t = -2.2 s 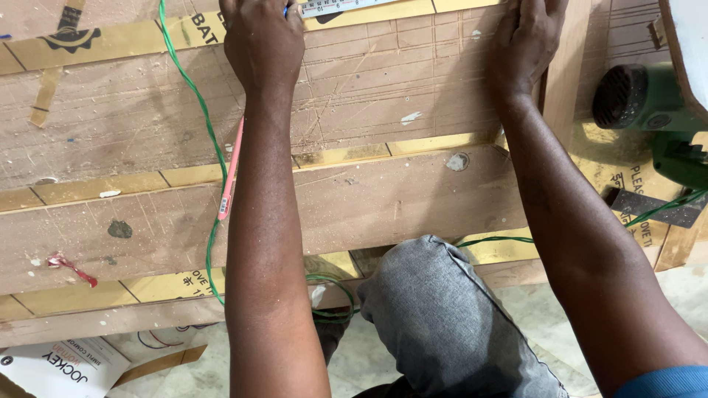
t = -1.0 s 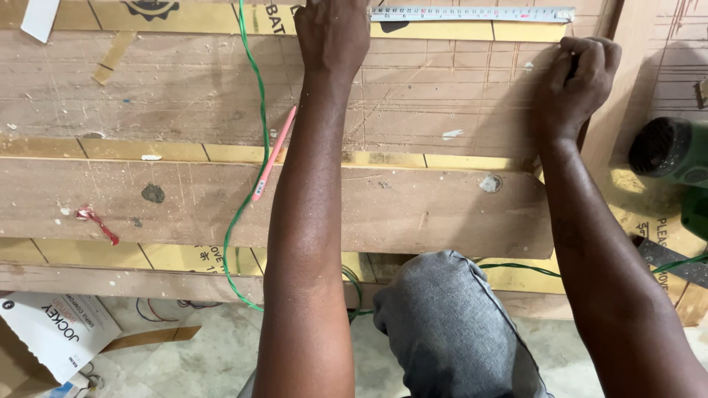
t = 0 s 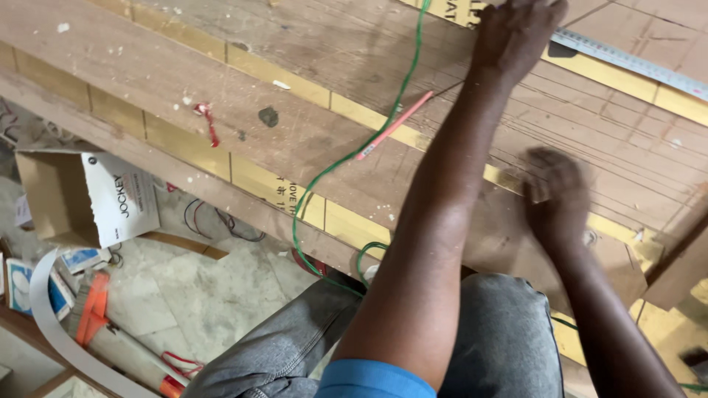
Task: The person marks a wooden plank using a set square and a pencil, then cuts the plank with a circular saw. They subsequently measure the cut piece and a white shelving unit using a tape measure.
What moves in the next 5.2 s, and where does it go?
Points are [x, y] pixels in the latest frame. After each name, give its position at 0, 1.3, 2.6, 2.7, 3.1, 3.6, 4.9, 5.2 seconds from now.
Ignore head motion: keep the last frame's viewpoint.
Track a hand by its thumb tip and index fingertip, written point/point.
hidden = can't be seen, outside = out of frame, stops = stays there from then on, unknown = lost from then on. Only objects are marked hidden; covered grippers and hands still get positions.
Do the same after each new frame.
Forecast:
blue tape measure: [555, 36] [549, 33] [533, 22] [532, 22] [531, 23] [535, 24] [322, 141] [361, 183]
pink pen: [395, 125] outside [672, 117] [670, 117] [670, 116] [706, 119] [534, 230] [531, 226]
left hand: [539, 4]/[544, 1] [535, 27]/[542, 18] [531, 24]/[549, 9] [535, 24]/[550, 10] [535, 26]/[547, 14] [536, 26]/[541, 23] [316, 127]/[318, 124] [359, 160]/[359, 162]
right hand: [526, 181]/[530, 160] outside [652, 88]/[650, 95] [651, 88]/[649, 94] [652, 91]/[654, 93] [677, 96]/[667, 104] [523, 217]/[534, 200] [521, 217]/[532, 198]

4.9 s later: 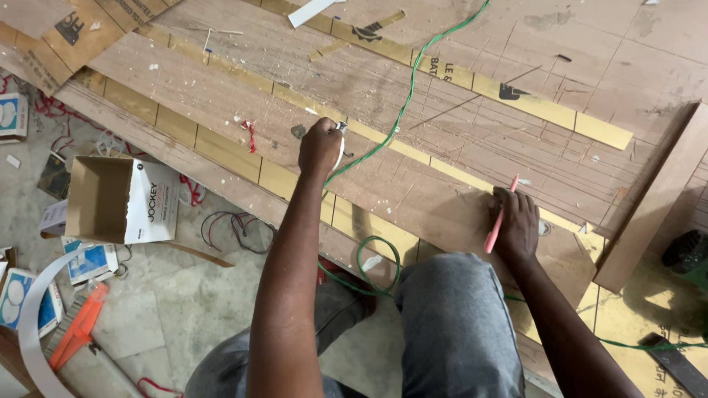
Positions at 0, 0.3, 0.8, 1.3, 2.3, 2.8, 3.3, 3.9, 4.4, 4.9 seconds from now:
blue tape measure: [337, 144] [365, 176] [428, 182] [407, 195] [313, 292] [280, 317] [294, 313] [344, 359] [446, 198] [456, 179]
pink pen: [500, 216] [498, 215] [491, 212] [492, 209] [497, 237] [431, 215] [409, 213] outside outside outside
left hand: [335, 131]/[336, 132] [366, 155]/[365, 161] [428, 188]/[431, 167] [409, 210]/[408, 179] [329, 299]/[332, 279] [287, 321]/[298, 304] [303, 316]/[297, 290] [363, 376]/[343, 338] [444, 214]/[450, 178] [480, 214]/[488, 178]
right hand: [491, 204]/[497, 190] [490, 207]/[496, 191] [489, 205]/[495, 186] [491, 204]/[495, 186] [490, 230]/[498, 209] [418, 210]/[422, 189] [402, 210]/[402, 179] outside outside outside

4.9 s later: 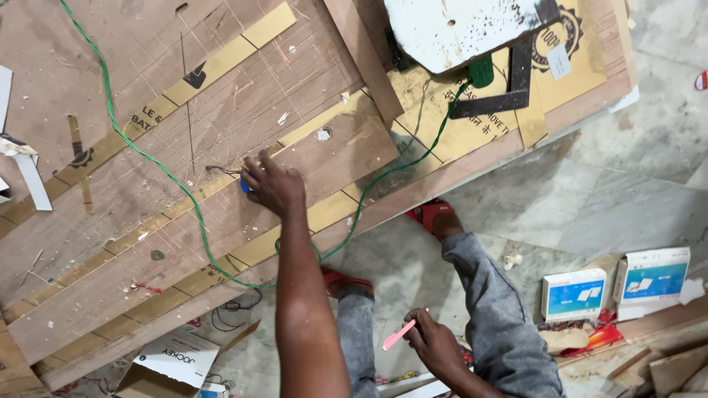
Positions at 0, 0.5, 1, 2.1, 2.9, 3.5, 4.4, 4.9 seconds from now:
blue tape measure: [248, 181] [283, 232] hidden outside outside outside outside outside
pink pen: [402, 332] [410, 325] outside outside outside outside outside outside
left hand: [290, 173]/[262, 152] [298, 237]/[272, 224] outside outside outside outside outside outside
right hand: [408, 328]/[411, 321] [416, 325]/[417, 320] outside outside outside outside outside outside

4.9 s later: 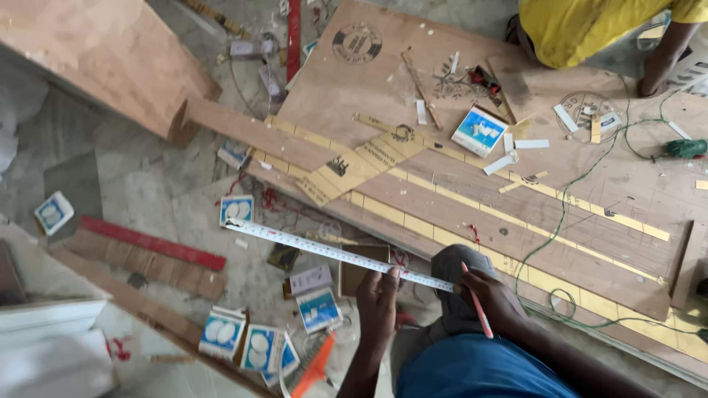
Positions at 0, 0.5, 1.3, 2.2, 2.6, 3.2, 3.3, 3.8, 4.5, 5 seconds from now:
blue tape measure: [451, 287] [442, 153] outside outside outside outside outside outside outside outside
pink pen: [478, 303] [466, 195] hidden outside outside outside outside outside outside outside
left hand: [393, 272]/[398, 273] [363, 76]/[368, 82] outside outside outside outside outside outside outside outside
right hand: [459, 289]/[462, 286] [455, 184]/[453, 178] outside outside outside outside outside outside outside outside

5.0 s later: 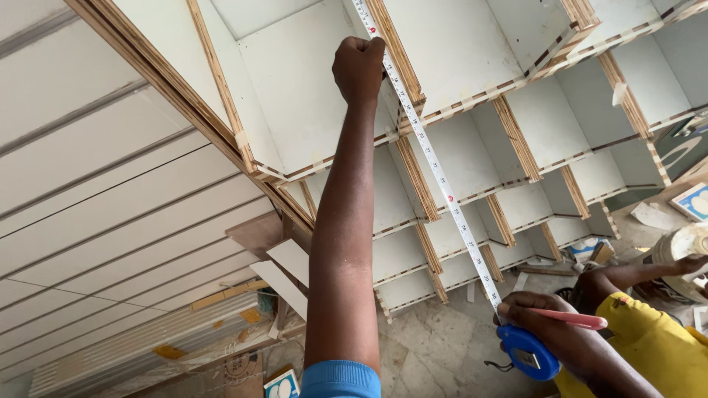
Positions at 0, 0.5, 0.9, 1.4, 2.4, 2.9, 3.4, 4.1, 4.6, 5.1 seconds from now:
blue tape measure: [528, 353] [525, 350] [516, 349] [515, 354] [512, 307] [498, 268] [504, 265] [484, 238] [487, 232] [473, 229]
pink pen: [566, 317] [563, 318] [552, 317] [554, 318] hidden hidden hidden [505, 188] stops
right hand: [505, 308]/[502, 316] [502, 309]/[499, 316] [491, 305]/[490, 318] [495, 309]/[493, 324] [489, 272]/[491, 278] [478, 225]/[479, 232] [485, 217]/[487, 225] [458, 191]/[463, 201] [461, 188]/[467, 199] [448, 187]/[455, 197]

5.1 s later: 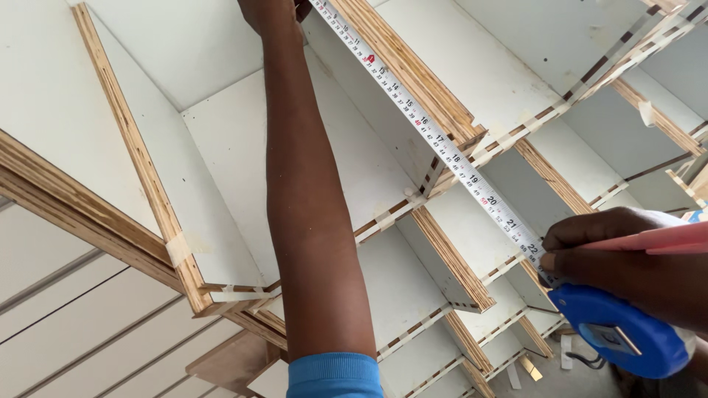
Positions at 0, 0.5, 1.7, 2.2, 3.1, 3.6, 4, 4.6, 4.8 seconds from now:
blue tape measure: [619, 332] [609, 331] [615, 328] [615, 319] [634, 284] [642, 277] [637, 317] [618, 324] [615, 321]
pink pen: [653, 240] [641, 237] [656, 238] [649, 238] hidden hidden [664, 231] [673, 233] [670, 229]
right hand: [540, 262]/[553, 276] [534, 261]/[547, 272] [542, 258]/[556, 278] [546, 256]/[560, 274] [606, 242]/[611, 250] [621, 231]/[629, 234] [564, 263]/[580, 277] [545, 258]/[557, 254] [544, 259]/[554, 250]

